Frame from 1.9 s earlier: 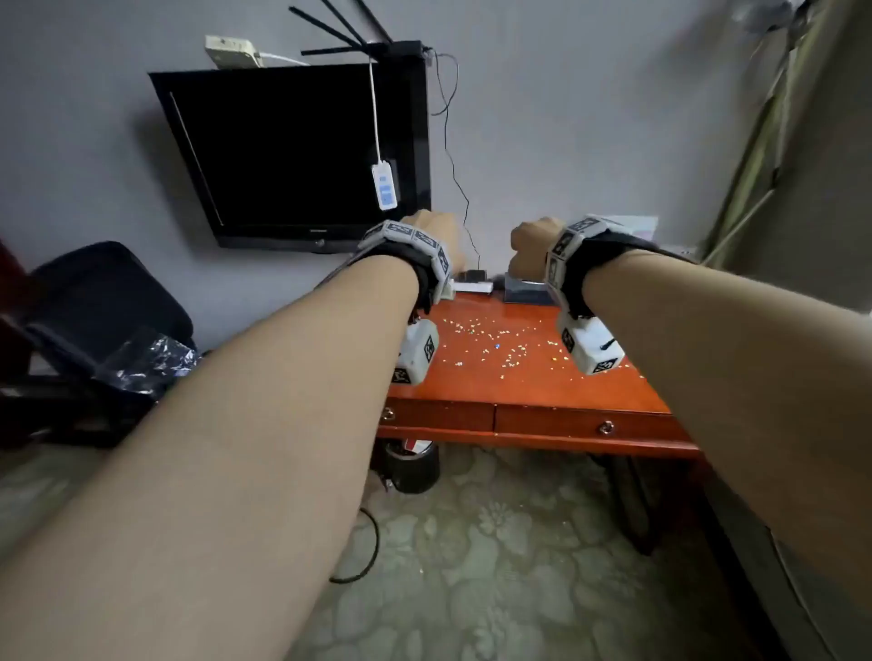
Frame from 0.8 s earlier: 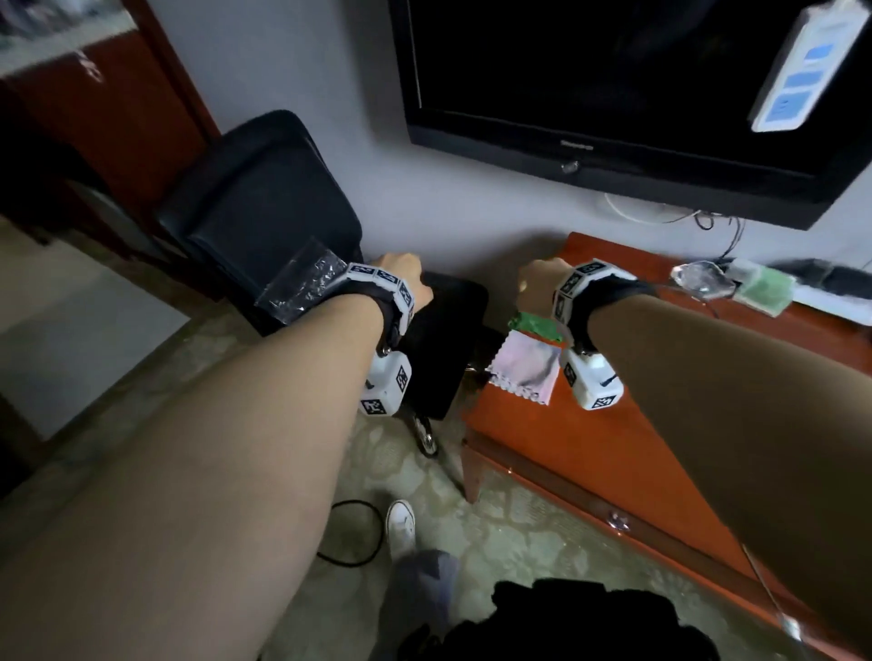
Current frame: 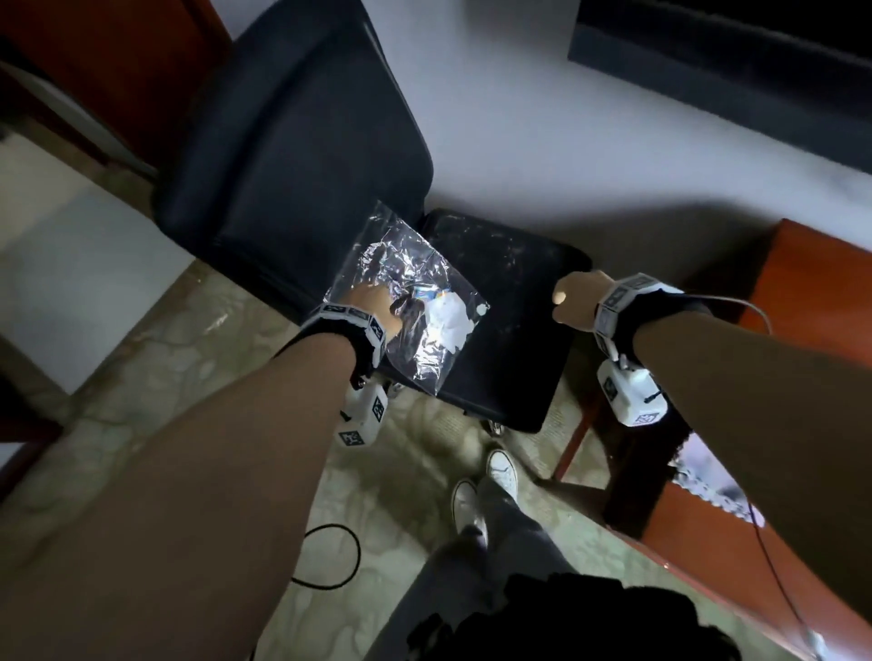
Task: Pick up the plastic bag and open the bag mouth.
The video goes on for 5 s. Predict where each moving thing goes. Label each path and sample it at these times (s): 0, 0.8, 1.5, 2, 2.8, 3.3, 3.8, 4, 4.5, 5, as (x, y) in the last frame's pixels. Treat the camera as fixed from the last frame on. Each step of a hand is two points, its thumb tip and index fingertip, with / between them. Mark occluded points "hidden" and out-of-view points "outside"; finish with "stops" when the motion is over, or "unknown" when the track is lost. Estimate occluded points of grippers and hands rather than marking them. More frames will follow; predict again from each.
clear plastic bag: (414, 300) (414, 300) (398, 279) (424, 276) (631, 372) (654, 389) (640, 378) (637, 383) (642, 401) (638, 556)
green cloth: (731, 365) (731, 365) (731, 365) (731, 365) (731, 365) (731, 365) (739, 354) (732, 347) (790, 362) (865, 539)
left hand: (391, 318)/(380, 316) (392, 285)/(348, 257) (386, 291)/(347, 256) (405, 277)/(380, 255) (605, 342)/(605, 351) (625, 353)/(627, 361) (615, 367)/(616, 370) (608, 363)/(610, 368) (610, 383)/(620, 375) (586, 514)/(606, 494)
right hand: (554, 311)/(557, 312) (495, 304)/(493, 309) (392, 222)/(390, 222) (437, 226)/(427, 230) (774, 421)/(769, 406) (744, 399)/(743, 371) (754, 374)/(746, 348) (757, 360)/(751, 342) (858, 370)/(853, 360) outside

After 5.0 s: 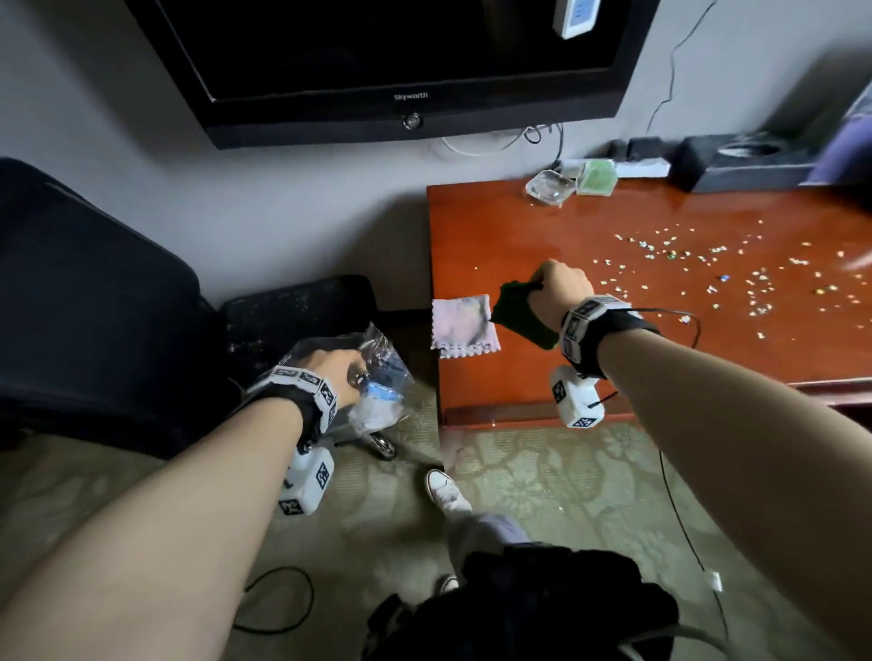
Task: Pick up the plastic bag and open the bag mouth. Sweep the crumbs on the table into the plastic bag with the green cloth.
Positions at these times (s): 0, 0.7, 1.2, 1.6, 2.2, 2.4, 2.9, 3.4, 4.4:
clear plastic bag: (377, 383) (551, 520) (714, 517) (709, 502) (690, 452) (697, 446) (702, 442) (681, 421) (676, 413)
green cloth: (520, 311) (652, 418) (724, 473) (728, 470) (737, 447) (742, 438) (746, 421) (745, 412) (765, 363)
left hand: (356, 392)/(365, 373) (551, 489)/(563, 459) (713, 516)/(703, 482) (687, 498)/(671, 479) (644, 447)/(612, 426) (648, 441)/(611, 409) (657, 449)/(637, 453) (642, 416)/(614, 412) (684, 396)/(609, 406)
right hand: (537, 293)/(535, 286) (666, 394)/(658, 393) (739, 481)/(722, 474) (743, 469)/(729, 472) (751, 444)/(732, 447) (755, 436)/(733, 436) (761, 426)/(735, 421) (758, 418)/(738, 410) (767, 348)/(746, 349)

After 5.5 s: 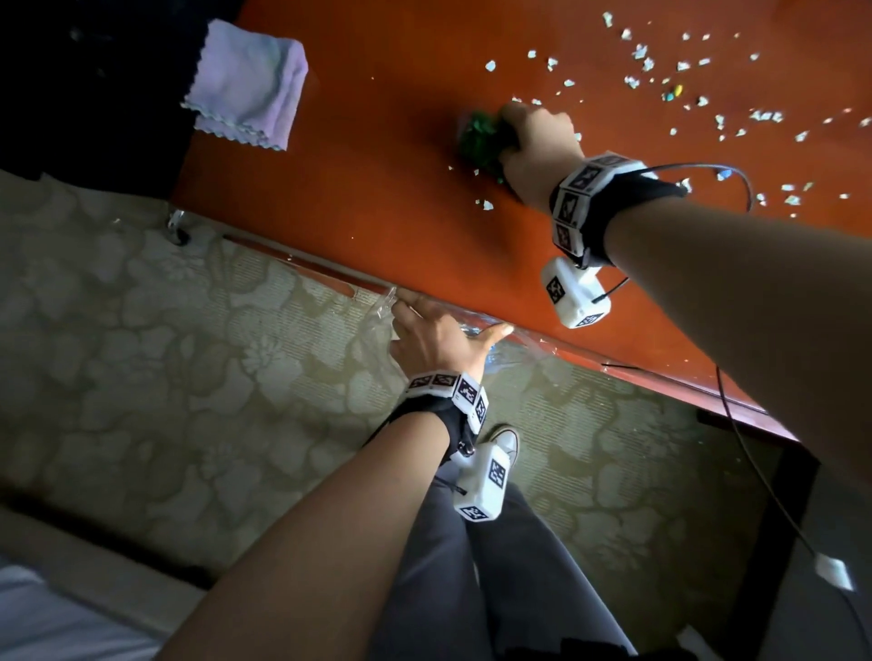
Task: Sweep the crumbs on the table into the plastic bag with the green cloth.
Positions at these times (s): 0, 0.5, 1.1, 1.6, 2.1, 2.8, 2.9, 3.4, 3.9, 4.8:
clear plastic bag: (461, 338) (460, 338) (457, 339) (460, 335) (458, 335) (444, 338) (444, 338) (446, 335) (447, 344) (443, 342)
green cloth: (485, 143) (467, 247) (485, 282) (498, 250) (505, 255) (462, 297) (471, 294) (447, 200) (434, 231) (438, 240)
scattered crumbs: (695, 116) (719, 178) (734, 208) (739, 205) (739, 205) (724, 234) (714, 229) stops
left hand: (508, 325)/(400, 299) (508, 326)/(397, 297) (506, 328)/(394, 297) (511, 327)/(395, 296) (508, 327)/(393, 297) (500, 326)/(412, 312) (501, 324)/(394, 296) (460, 331)/(410, 302) (449, 343)/(463, 328) (439, 320)/(454, 311)
right hand: (521, 145)/(497, 125) (483, 245)/(465, 225) (493, 269)/(480, 246) (515, 241)/(509, 237) (524, 228)/(510, 223) (479, 274)/(482, 287) (487, 265)/(486, 274) (473, 199)/(462, 178) (462, 227)/(454, 214) (467, 240)/(458, 225)

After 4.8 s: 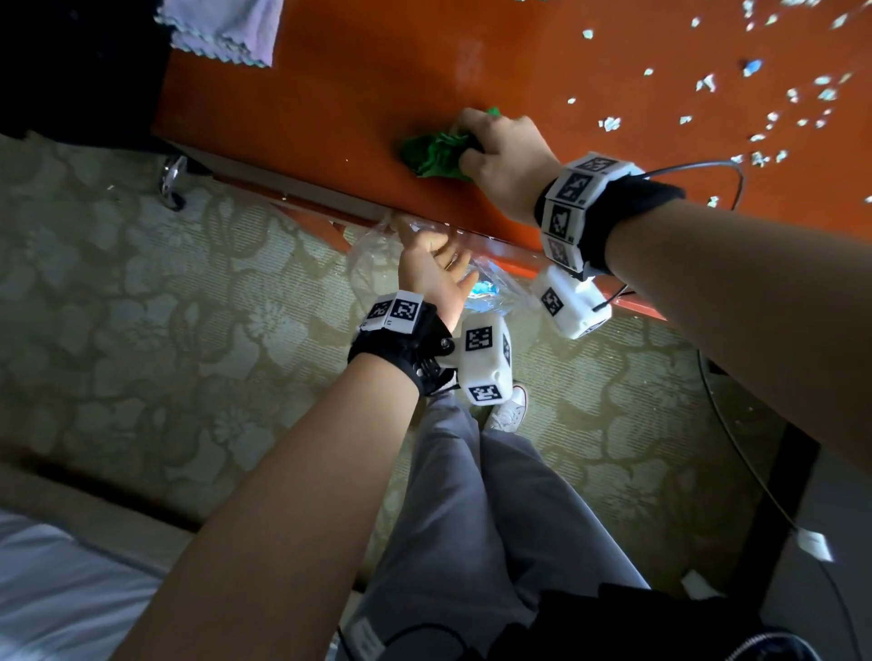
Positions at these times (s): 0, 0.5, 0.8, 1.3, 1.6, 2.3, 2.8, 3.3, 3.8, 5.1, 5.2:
clear plastic bag: (447, 270) (447, 263) (443, 269) (450, 274) (465, 272) (499, 277) (502, 287) (510, 287) (582, 304) (702, 337) (720, 340)
green cloth: (437, 153) (449, 161) (452, 162) (457, 233) (551, 154) (593, 101) (529, 237) (598, 150) (805, 140) outside outside
scattered crumbs: (743, 84) (743, 84) (743, 84) (784, 97) (808, 85) (799, 58) (827, 69) (822, 72) (831, 44) (855, 67) (855, 67)
left hand: (442, 246)/(457, 237) (407, 197)/(450, 228) (401, 209)/(445, 225) (391, 219)/(439, 217) (422, 218)/(454, 221) (467, 216)/(497, 236) (468, 228)/(533, 244) (477, 225)/(517, 241) (558, 231)/(571, 253) (678, 267)/(683, 292) (693, 270)/(706, 298)
right hand: (468, 149)/(458, 137) (481, 155)/(466, 142) (482, 156)/(467, 142) (477, 213)/(466, 218) (588, 129)/(572, 132) (630, 110)/(628, 96) (558, 216)/(548, 213) (641, 145)/(633, 133) (858, 145)/(850, 130) outside outside

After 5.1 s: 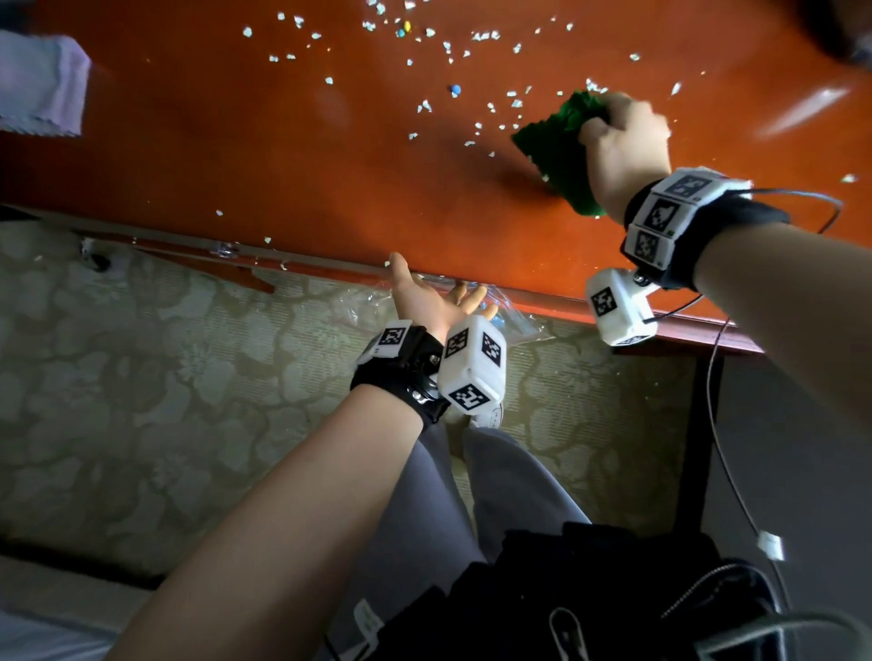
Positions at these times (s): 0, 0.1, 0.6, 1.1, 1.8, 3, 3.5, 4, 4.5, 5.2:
clear plastic bag: (450, 307) (461, 307) (490, 317) (484, 322) (496, 315) (508, 315) (503, 318) (484, 316) (479, 314) (545, 324)
green cloth: (561, 147) (599, 141) (565, 189) (512, 259) (611, 115) (484, 275) (573, 167) (466, 257) (494, 210) (640, 251)
scattered crumbs: (477, 84) (477, 84) (520, 106) (525, 111) (489, 78) (537, 102) (512, 89) (541, 114) (525, 99) (525, 99)
left hand: (402, 251)/(435, 272) (413, 252)/(449, 274) (446, 259)/(475, 278) (444, 261)/(491, 274) (452, 256)/(482, 281) (435, 274)/(486, 271) (454, 261)/(479, 273) (432, 263)/(483, 280) (437, 264)/(474, 283) (516, 262)/(526, 286)
right hand: (592, 126)/(578, 119) (637, 125)/(625, 117) (586, 199)/(577, 180) (533, 240)/(514, 229) (634, 109)/(616, 83) (497, 256)/(472, 250) (596, 142)/(581, 124) (489, 241)/(471, 231) (514, 194)/(499, 198) (670, 229)/(662, 234)

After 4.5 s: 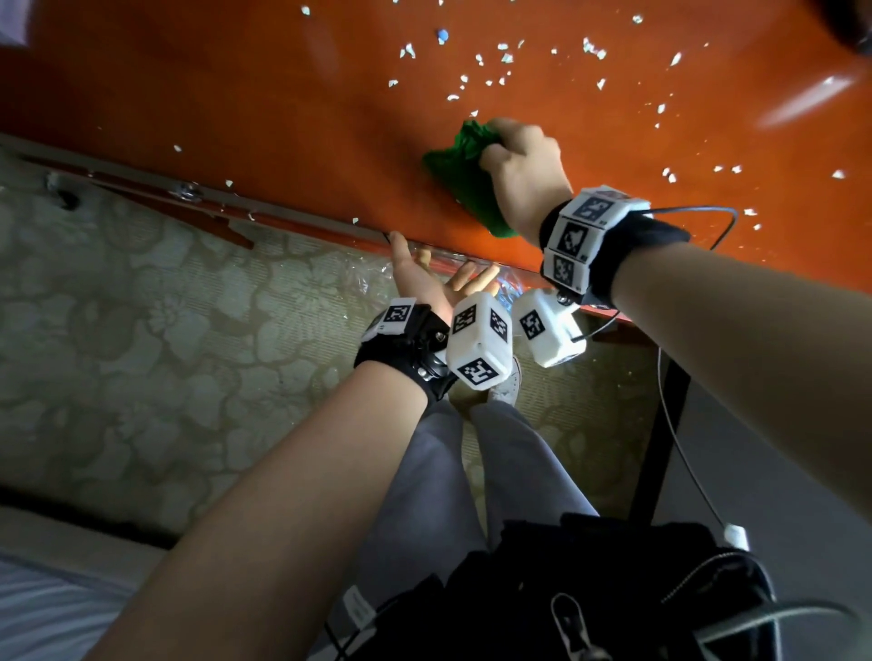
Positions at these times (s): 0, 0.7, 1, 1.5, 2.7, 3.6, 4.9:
clear plastic bag: (447, 282) (513, 299) (609, 327) (708, 356) (738, 356) (718, 357) (697, 344)
green cloth: (467, 170) (616, 229) (753, 237) (839, 256) outside (716, 302) (681, 292)
scattered crumbs: (525, 68) (525, 68) (525, 68) (525, 68) (525, 68) (563, 75) (582, 82)
left hand: (406, 225)/(444, 249) (487, 230)/(498, 258) (589, 252)/(579, 281) (693, 277)/(680, 306) (681, 255)/(657, 305) (662, 287)/(698, 314) (629, 280)/(690, 310)
right hand: (489, 155)/(474, 157) (648, 207)/(640, 213) (801, 219)/(783, 221) outside/(862, 243) outside (743, 286)/(716, 283) (711, 272)/(682, 256)

